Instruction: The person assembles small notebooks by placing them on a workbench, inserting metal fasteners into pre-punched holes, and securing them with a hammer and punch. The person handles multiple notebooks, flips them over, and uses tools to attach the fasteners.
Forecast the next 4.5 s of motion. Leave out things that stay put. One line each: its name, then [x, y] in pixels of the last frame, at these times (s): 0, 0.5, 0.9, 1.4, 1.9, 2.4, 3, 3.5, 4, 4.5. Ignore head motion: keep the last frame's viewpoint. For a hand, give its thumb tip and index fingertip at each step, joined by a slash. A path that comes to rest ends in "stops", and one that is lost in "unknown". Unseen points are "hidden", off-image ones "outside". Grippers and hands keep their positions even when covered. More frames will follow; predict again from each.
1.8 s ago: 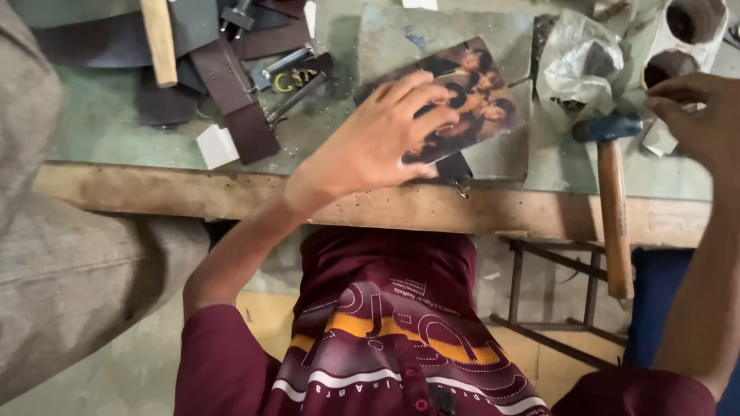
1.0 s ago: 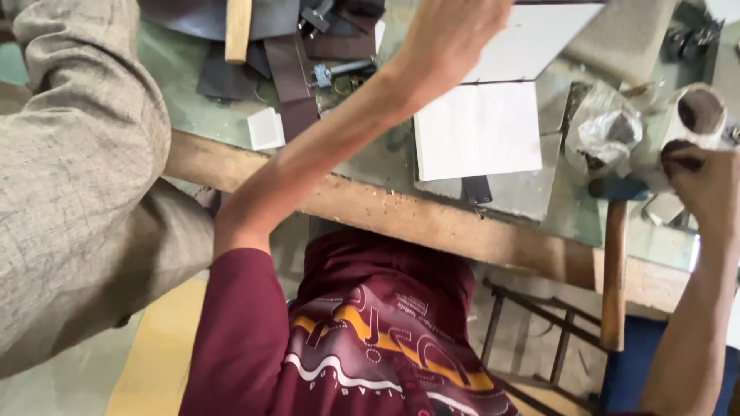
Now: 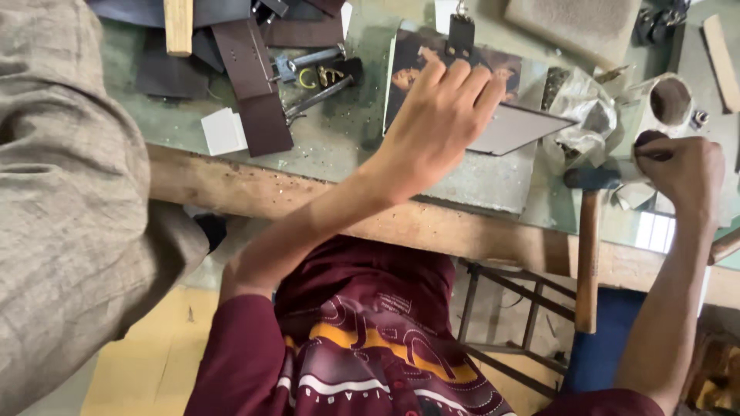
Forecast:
left hand: [464, 98]/[494, 71] [474, 116]/[500, 89] [483, 102]/[502, 82] [455, 106]/[480, 82] [448, 119]/[480, 91] [448, 113]/[493, 72] [450, 109]/[491, 70] [448, 125]/[497, 78] [473, 122]/[511, 80] [475, 120]/[506, 83]
right hand: [645, 160]/[646, 156] [673, 170]/[670, 155] [579, 189]/[564, 174] [495, 176]/[505, 166] [478, 131]/[483, 121] [480, 125]/[489, 122] [474, 120]/[483, 123] [479, 115]/[513, 112] [480, 188]/[487, 173] [492, 185]/[498, 173]

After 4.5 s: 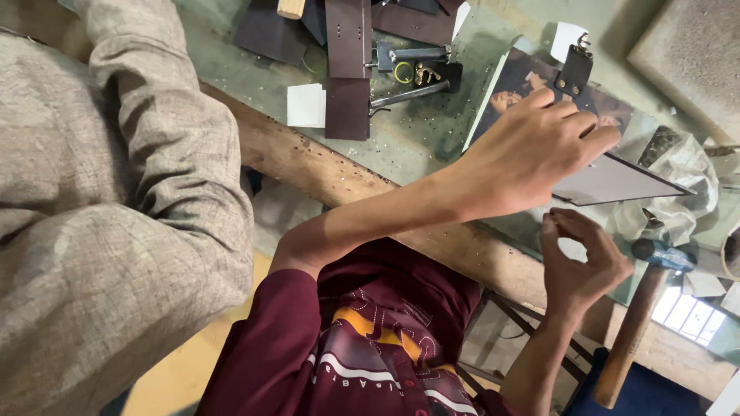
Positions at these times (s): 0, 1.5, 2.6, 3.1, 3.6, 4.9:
ring-bound notebook with group photo cover: [561, 127] [552, 127] [545, 158] [563, 158] [552, 151] [527, 161]
left hand: [559, 153]/[607, 125] [520, 180]/[561, 146] [494, 225]/[503, 207] [516, 211]/[514, 204] [503, 202]/[513, 194] [479, 205]/[490, 194]
right hand: [552, 222]/[563, 211] [576, 179]/[600, 165] [623, 240]/[624, 236] [640, 211]/[646, 211] [643, 220]/[648, 224] [506, 205]/[510, 191]

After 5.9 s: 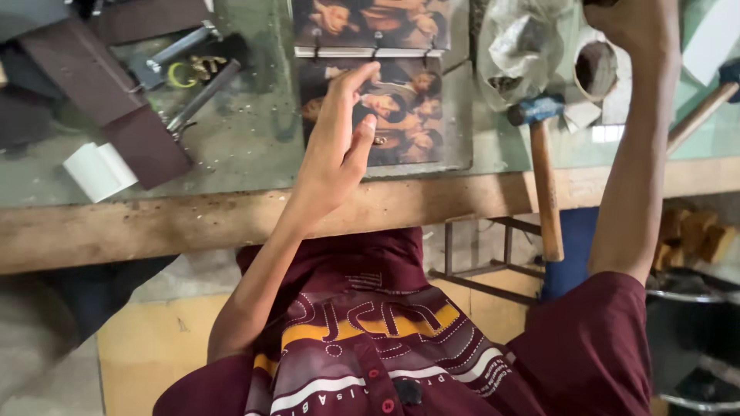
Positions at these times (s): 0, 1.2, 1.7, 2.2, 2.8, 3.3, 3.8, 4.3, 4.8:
left hand: [371, 116]/[373, 67] [392, 124]/[399, 98] [391, 125]/[398, 105] [350, 123]/[352, 116] [361, 137]/[363, 129] [357, 145]/[362, 132] [361, 144]/[365, 132] [359, 145]/[360, 137] [345, 133]/[348, 113]
right hand: [606, 4]/[615, 3] [555, 62]/[543, 64] [406, 119]/[407, 117] [410, 133]/[397, 122] [406, 135]/[404, 119] [405, 130]/[405, 122] [405, 131]/[404, 123] [391, 148]/[387, 134] [403, 133]/[386, 122]

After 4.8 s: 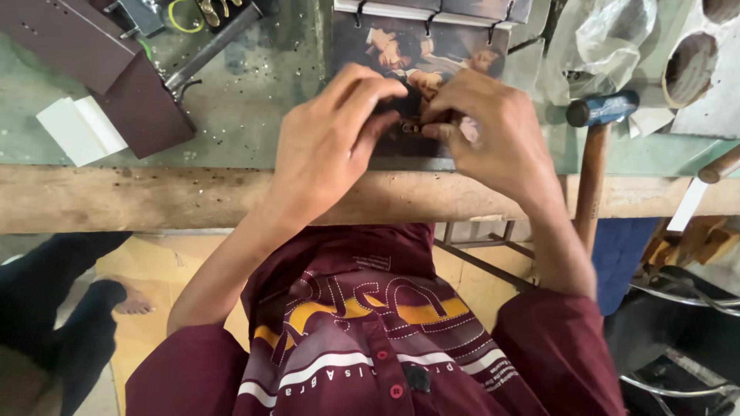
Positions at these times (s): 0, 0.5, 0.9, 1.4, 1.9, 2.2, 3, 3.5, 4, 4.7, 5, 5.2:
cylindrical steel punch: [213, 46] [213, 46] [213, 46] [213, 46] [213, 46] [213, 46] [213, 46] [213, 46] [304, 64] [446, 91] [456, 100] [463, 101]
small brass clasp plate: [409, 127] [413, 118] [421, 115] [422, 116] [436, 119] [444, 121] [436, 119] [422, 117] stops
left hand: [391, 120]/[400, 98] [395, 119]/[400, 104] [400, 115]/[402, 107] [404, 112]/[403, 106] [420, 120]/[428, 107] [402, 133]/[417, 117] [410, 119]/[413, 110] [406, 119]/[408, 106] [307, 71]/[307, 46] [444, 96]/[445, 79] [451, 108]/[454, 88] [453, 112]/[463, 88]
right hand: [452, 126]/[435, 110] [430, 119]/[425, 102] [429, 124]/[426, 101] [436, 124]/[430, 107] [437, 137]/[441, 123] [436, 138]/[439, 124] [434, 123]/[440, 115] [436, 127]/[433, 119] [440, 131]/[447, 115] [449, 136]/[450, 119] stops

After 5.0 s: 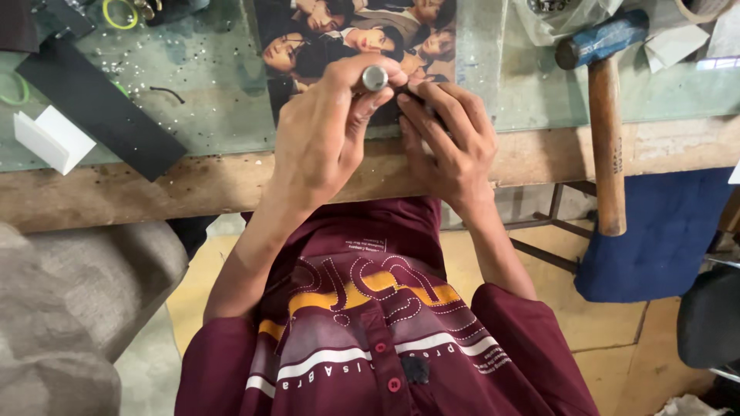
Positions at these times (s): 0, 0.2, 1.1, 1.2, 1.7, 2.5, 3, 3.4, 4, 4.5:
blue-headed hammer with wooden handle: [605, 116] [605, 116] [592, 104] [586, 130] [513, 148] [536, 160] [511, 168] [546, 163] [536, 178] [569, 162]
cylindrical steel punch: [375, 79] [388, 78] [397, 88] [396, 87] [375, 76] [331, 54] [339, 75] [339, 68] [201, 69] [87, 71]
left hand: [385, 88]/[379, 65] [393, 91]/[392, 64] [387, 96]/[390, 68] [385, 94]/[390, 64] [397, 91]/[409, 76] [344, 72]/[342, 40] [355, 76]/[355, 61] [364, 76]/[361, 46] [285, 47]/[295, 33] [320, 142]/[317, 76]
right hand: [409, 117]/[404, 97] [412, 117]/[407, 96] [573, 121]/[597, 114] [583, 140]/[580, 135] [544, 189]/[524, 186] [559, 202]/[531, 177] [522, 190]/[499, 188] [559, 200]/[527, 185] [534, 199]/[523, 189] [522, 113]/[553, 86]

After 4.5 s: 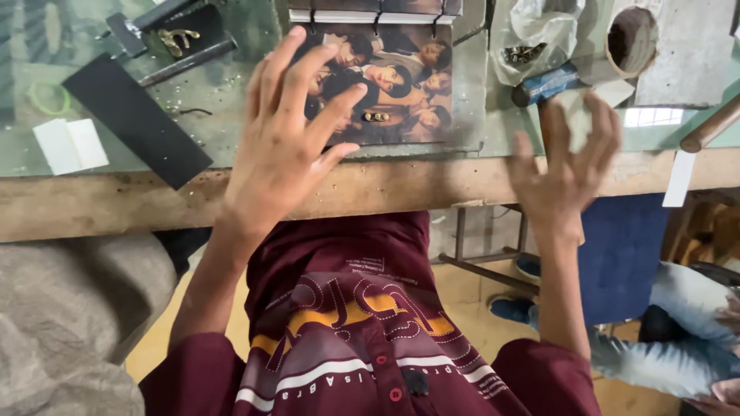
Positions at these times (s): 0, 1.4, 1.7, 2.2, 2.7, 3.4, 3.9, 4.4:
ring-bound notebook with group photo cover: [376, 67] [513, 141] [478, 90] [408, 161] [391, 152] [458, 202] [582, 252] outside
small brass clasp plate: [376, 117] [491, 189] [456, 171] [446, 195] [429, 178] hidden hidden hidden
left hand: [349, 151]/[355, 94] [416, 159]/[339, 65] [348, 152]/[294, 97] [364, 194]/[344, 142] [350, 196]/[324, 153] [391, 194]/[366, 157] [495, 259]/[500, 232] [484, 237]/[485, 229]
right hand: [515, 135]/[540, 112] [480, 218]/[558, 208] [492, 135]/[517, 98] [463, 210]/[499, 167] [420, 198]/[455, 171] [411, 196]/[452, 142] [557, 287]/[564, 288] [511, 409]/[509, 409]

